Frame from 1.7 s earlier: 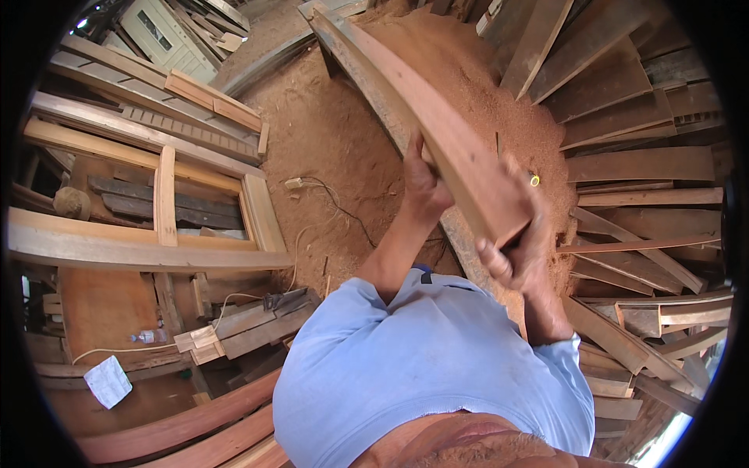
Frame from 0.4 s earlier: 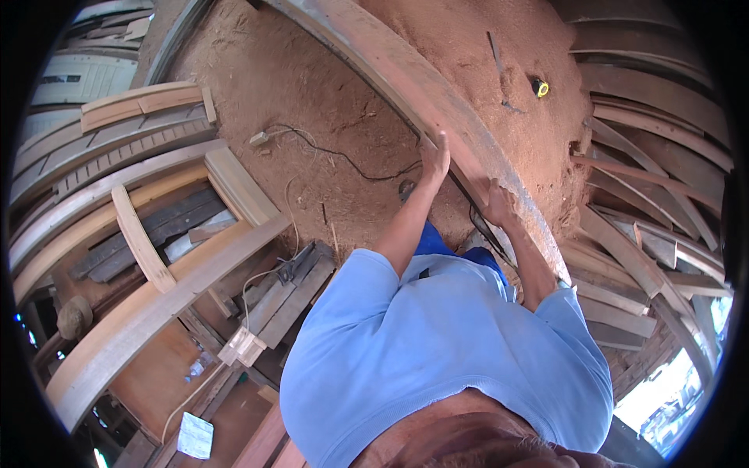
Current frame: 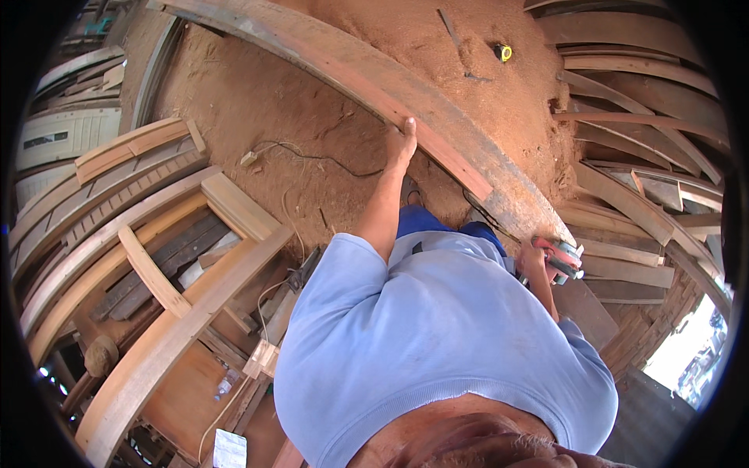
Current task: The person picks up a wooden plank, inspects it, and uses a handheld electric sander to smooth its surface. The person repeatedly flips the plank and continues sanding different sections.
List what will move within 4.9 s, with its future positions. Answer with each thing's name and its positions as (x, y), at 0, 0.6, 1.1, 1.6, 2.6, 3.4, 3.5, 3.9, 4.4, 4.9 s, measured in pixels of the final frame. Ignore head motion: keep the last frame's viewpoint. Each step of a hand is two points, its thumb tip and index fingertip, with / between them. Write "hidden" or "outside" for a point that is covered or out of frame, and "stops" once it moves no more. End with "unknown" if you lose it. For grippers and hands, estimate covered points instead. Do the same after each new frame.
long reddish wooden plank: (377, 101) (369, 91) (363, 88) stops
red electric hand planer (sander): (559, 260) (551, 248) (527, 197) (436, 160) (364, 96) (324, 70) (298, 56) (244, 21) (305, 60) (447, 156)
black power cord: (357, 174) (357, 174) (498, 232) (455, 210) (432, 166) (379, 132) (361, 161) (361, 161) (369, 117) (419, 192)
left hand: (412, 118)/(398, 118) (442, 151)/(416, 150) (493, 248)/(503, 225) (467, 229)/(461, 222) (449, 170)/(438, 157) (365, 126)/(372, 118) (369, 116)/(376, 108) (382, 108)/(368, 111) (365, 115)/(368, 114) (399, 198)/(418, 192)
right hand: (524, 241)/(520, 243) (573, 251)/(570, 249) (544, 191)/(535, 192) (442, 170)/(446, 172) (352, 89)/(373, 100) (312, 64)/(329, 73) (284, 48)/(303, 58) (221, 15)/(239, 21) (286, 51)/(309, 60) (459, 181)/(458, 167)

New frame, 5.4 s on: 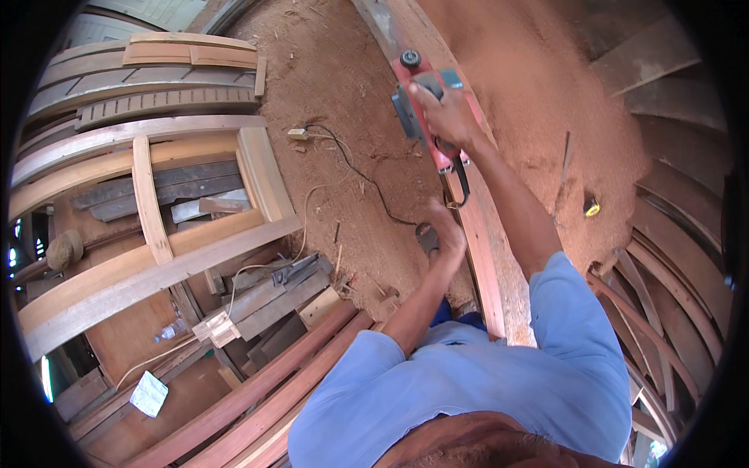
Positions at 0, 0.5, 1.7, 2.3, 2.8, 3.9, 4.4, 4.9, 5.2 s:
red electric hand planer (sander): (427, 108) (382, 29) (413, 54) (427, 66) (492, 295) (496, 337) (468, 191) (389, 28) (374, 5)
black power cord: (407, 222) (407, 222) (407, 222) (407, 222) (432, 261) (443, 302) (427, 234) (407, 207) (407, 207)
left hand: (441, 206)/(433, 197) (465, 202)/(447, 191) (462, 193)/(443, 182) (463, 189)/(446, 175) (414, 264)/(428, 258) (440, 297)/(446, 300) (409, 226)/(416, 222) (464, 201)/(449, 188) (468, 198)/(450, 183)
right hand: (412, 90)/(423, 95) (362, 8)/(375, 26) (395, 32)/(399, 41) (402, 21)/(406, 31) (484, 325)/(490, 306) (492, 361)/(494, 344) (463, 187)/(467, 199) (372, 2)/(389, 22) outside

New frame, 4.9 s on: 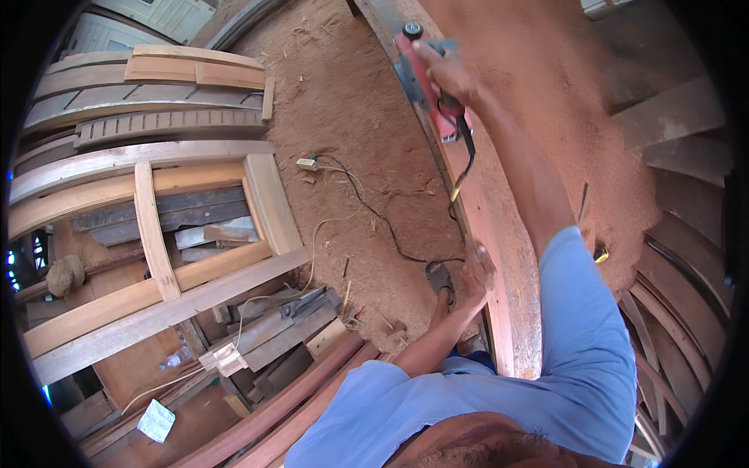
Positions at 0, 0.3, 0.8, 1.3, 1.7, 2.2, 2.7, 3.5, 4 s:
red electric hand planer (sander): (429, 80) (410, 44) (501, 265) (499, 281) (481, 214) (509, 385) (510, 353) (539, 377) (530, 367)
black power cord: (424, 261) (424, 261) (430, 274) (435, 297) (428, 288) (454, 339) (439, 330) (446, 309) (417, 302)
left hand: (485, 260)/(469, 244) (489, 257)/(473, 242) (434, 249)/(451, 243) (415, 297)/(431, 297) (408, 284)/(426, 285) (454, 342)/(459, 347) (437, 331)/(442, 332) (461, 318)/(456, 304) (502, 334)/(506, 307)
right hand: (414, 47)/(428, 71) (385, 4)/(383, 13) (493, 280)/(498, 260) (490, 292)/(493, 273) (454, 141)/(450, 149) (502, 402)/(509, 382) (503, 343)/(505, 331) (536, 370)/(540, 358) (530, 366)/(525, 371)

